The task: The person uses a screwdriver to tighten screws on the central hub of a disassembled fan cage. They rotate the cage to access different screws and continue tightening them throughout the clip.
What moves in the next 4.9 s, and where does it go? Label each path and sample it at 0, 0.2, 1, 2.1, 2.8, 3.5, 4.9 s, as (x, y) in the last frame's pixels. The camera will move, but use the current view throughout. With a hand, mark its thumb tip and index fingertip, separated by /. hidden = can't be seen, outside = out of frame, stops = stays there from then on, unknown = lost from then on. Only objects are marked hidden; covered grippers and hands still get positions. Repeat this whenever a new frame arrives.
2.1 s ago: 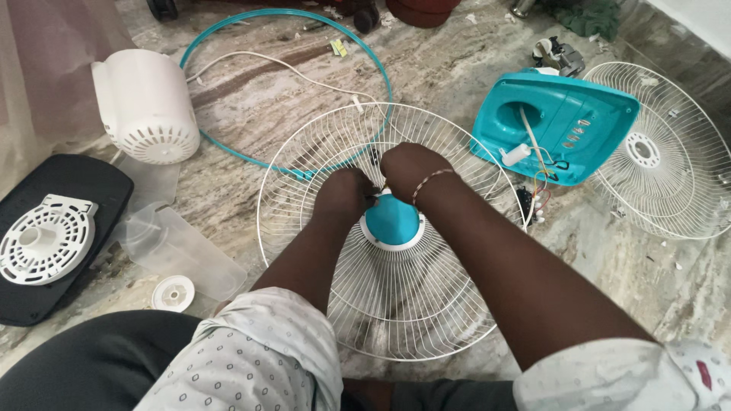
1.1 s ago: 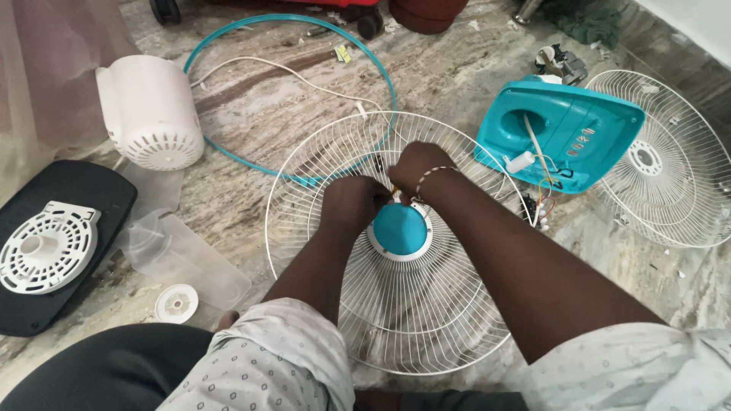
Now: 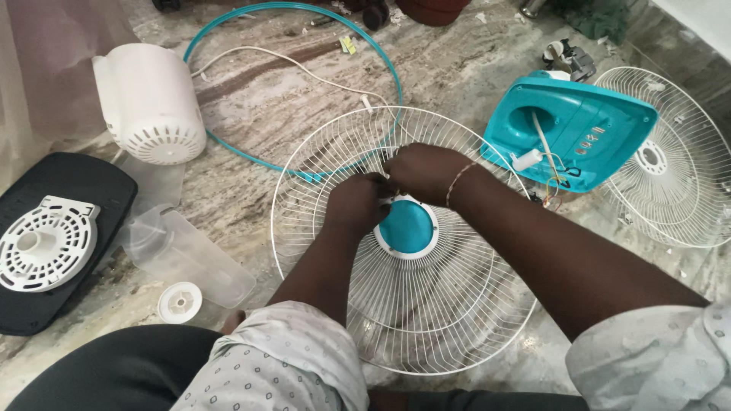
yellow-handled screwdriver: (389, 178) (391, 181) (398, 191) (414, 185) (471, 214) (465, 195) (411, 201)
right hand: (402, 186)/(399, 184) (389, 190)/(390, 187) (404, 191)/(421, 187) (418, 190)/(413, 185) (464, 217)/(466, 199) (463, 210)/(453, 197) (394, 232)/(404, 208)

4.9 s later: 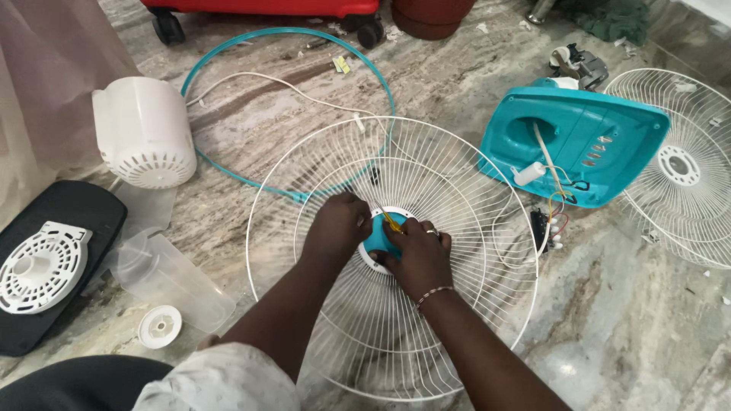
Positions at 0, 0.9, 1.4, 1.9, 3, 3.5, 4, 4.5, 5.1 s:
left hand: (367, 230)/(364, 221) (372, 227)/(367, 221) (377, 210)/(375, 205) (373, 210)/(377, 208) (371, 213)/(368, 208) (372, 199)/(371, 196) (369, 198)/(365, 189) (370, 211)/(370, 205) (370, 212)/(364, 208)
right hand: (374, 256)/(386, 230) (374, 256)/(385, 232) (374, 255)/(384, 230) (374, 254)/(385, 229) (375, 257)/(383, 233) (374, 253)/(383, 230) (374, 254)/(384, 229) (374, 253)/(387, 222) (392, 236)/(386, 218)

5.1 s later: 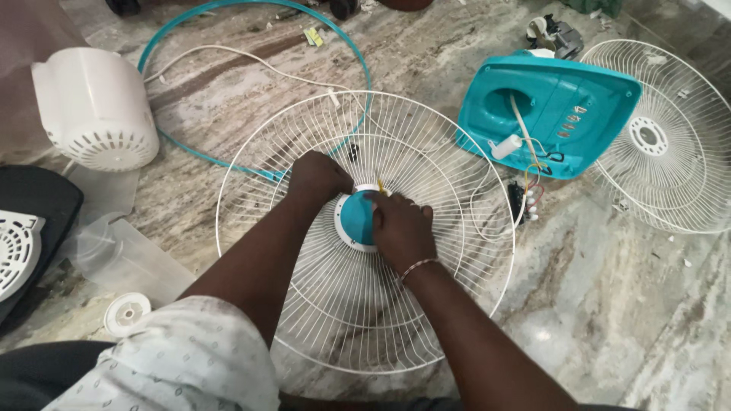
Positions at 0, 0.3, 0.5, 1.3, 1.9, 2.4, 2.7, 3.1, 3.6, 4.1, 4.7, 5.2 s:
yellow-handled screwdriver: (382, 188) (387, 194) (383, 195) (375, 192) (366, 180) (364, 177) (363, 175) (360, 177) (356, 180) (360, 185) (453, 204) (517, 219)
left hand: (351, 190)/(345, 186) (355, 189)/(352, 181) (352, 193)/(354, 184) (351, 193)/(353, 183) (355, 197)/(355, 184) (360, 185)/(349, 178) (354, 189)/(350, 190) (352, 195)/(348, 191) (352, 203)/(351, 185) (352, 202)/(352, 190) (352, 179)/(347, 164) (254, 172)/(252, 170)
right hand: (373, 213)/(367, 195) (387, 202)/(387, 190) (381, 201)/(381, 193) (377, 199)/(378, 196) (373, 180)/(366, 180) (350, 185)/(361, 175) (354, 157)/(365, 173) (363, 178)/(372, 175) (363, 185)/(369, 174) (375, 189)/(379, 188) (452, 214)/(457, 201) (503, 225)/(504, 224)

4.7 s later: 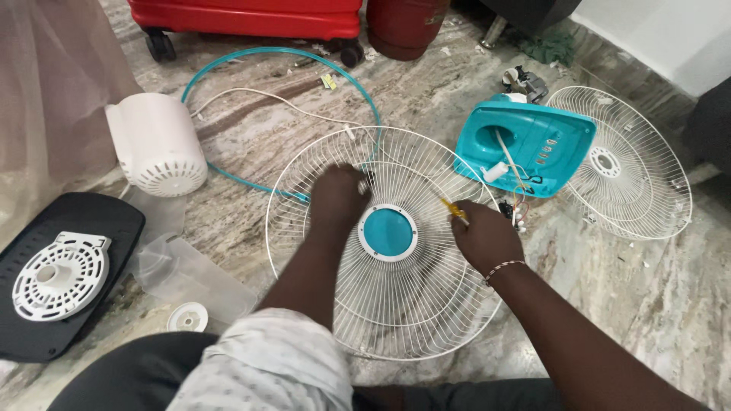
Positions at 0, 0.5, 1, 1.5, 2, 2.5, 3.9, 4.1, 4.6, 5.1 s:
white wire fan cage with large hub ring: (388, 234) (383, 232) (389, 217) (391, 231) (393, 233) (418, 244) (473, 223) (460, 229) (457, 236) (454, 238)
yellow-handled screwdriver: (455, 210) (506, 224) (518, 217) (516, 214) (485, 201) (414, 213) (473, 201) (460, 208) (481, 204) (475, 223)
round teal hub cap: (388, 232) (383, 230) (389, 214) (391, 230) (394, 231) (415, 243) hidden hidden hidden hidden
left hand: (368, 192)/(363, 180) (279, 189)/(276, 188) (270, 169)/(272, 160) (274, 185)/(273, 187) (283, 187)/(281, 190) (302, 191)/(302, 201) unknown
right hand: (455, 218)/(457, 208) (495, 229)/(495, 230) (508, 220)/(507, 221) (507, 220)/(508, 221) (480, 203)/(486, 202) (405, 220)/(412, 231) (457, 209)/(455, 206) (444, 217)/(443, 217) (467, 217)/(465, 218) (467, 236)/(465, 242)

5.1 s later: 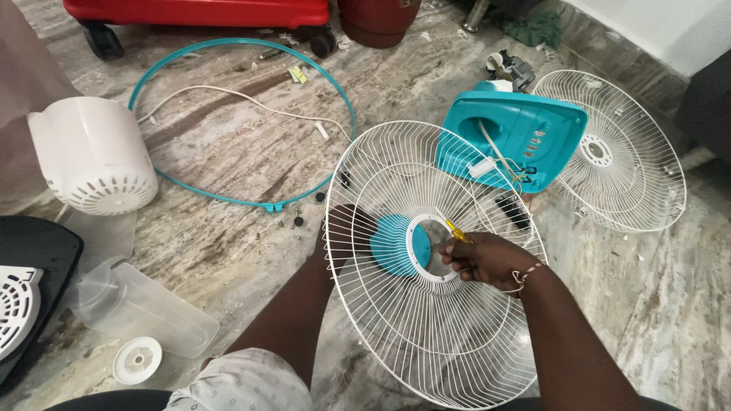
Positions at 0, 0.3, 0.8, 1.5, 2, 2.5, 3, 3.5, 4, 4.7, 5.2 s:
white wire fan cage with large hub ring: (434, 250) (431, 252) (427, 252) (398, 236) (396, 241) (394, 238) (381, 225) (366, 220) (360, 217) (340, 209) (337, 212)
yellow-handled screwdriver: (457, 233) (450, 243) (443, 264) (417, 245) (416, 247) (417, 243) (400, 231) (385, 227) (378, 223) (356, 216) (354, 216)
right hand: (448, 248)/(446, 254) (441, 257)/(437, 263) (434, 285)/(435, 281) (405, 266)/(406, 263) (406, 269)/(407, 266) (407, 266)/(405, 263) (389, 249)/(388, 247) (372, 245)/(375, 245) (363, 241)/(371, 240) (342, 234)/(350, 236) (340, 233)/(351, 237)

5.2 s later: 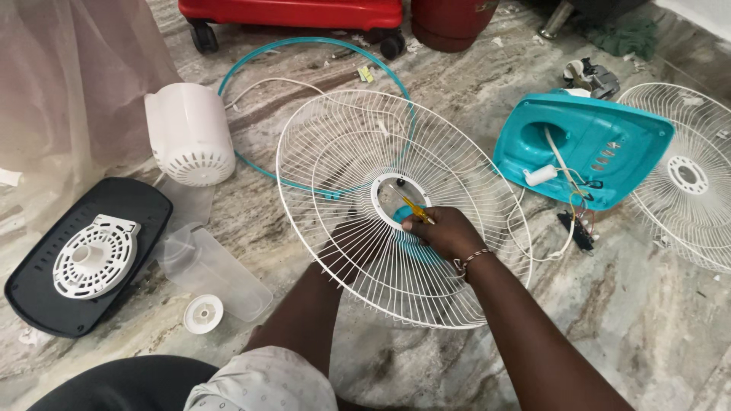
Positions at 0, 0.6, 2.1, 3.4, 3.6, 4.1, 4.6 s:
white wire fan cage with large hub ring: (402, 205) (421, 218) (434, 232) (435, 247) (427, 239) (404, 233) (404, 227)
yellow-handled screwdriver: (418, 211) (437, 225) (446, 222) (434, 242) (426, 238) (409, 235) (407, 229)
round teal hub cap: hidden hidden (432, 245) (411, 260) stops
right hand: (403, 226)/(413, 232) (424, 241)/(432, 243) (429, 237)/(432, 237) (424, 257)/(436, 252) (417, 249)/(427, 245) (403, 245)/(411, 238) (402, 241)/(407, 235)

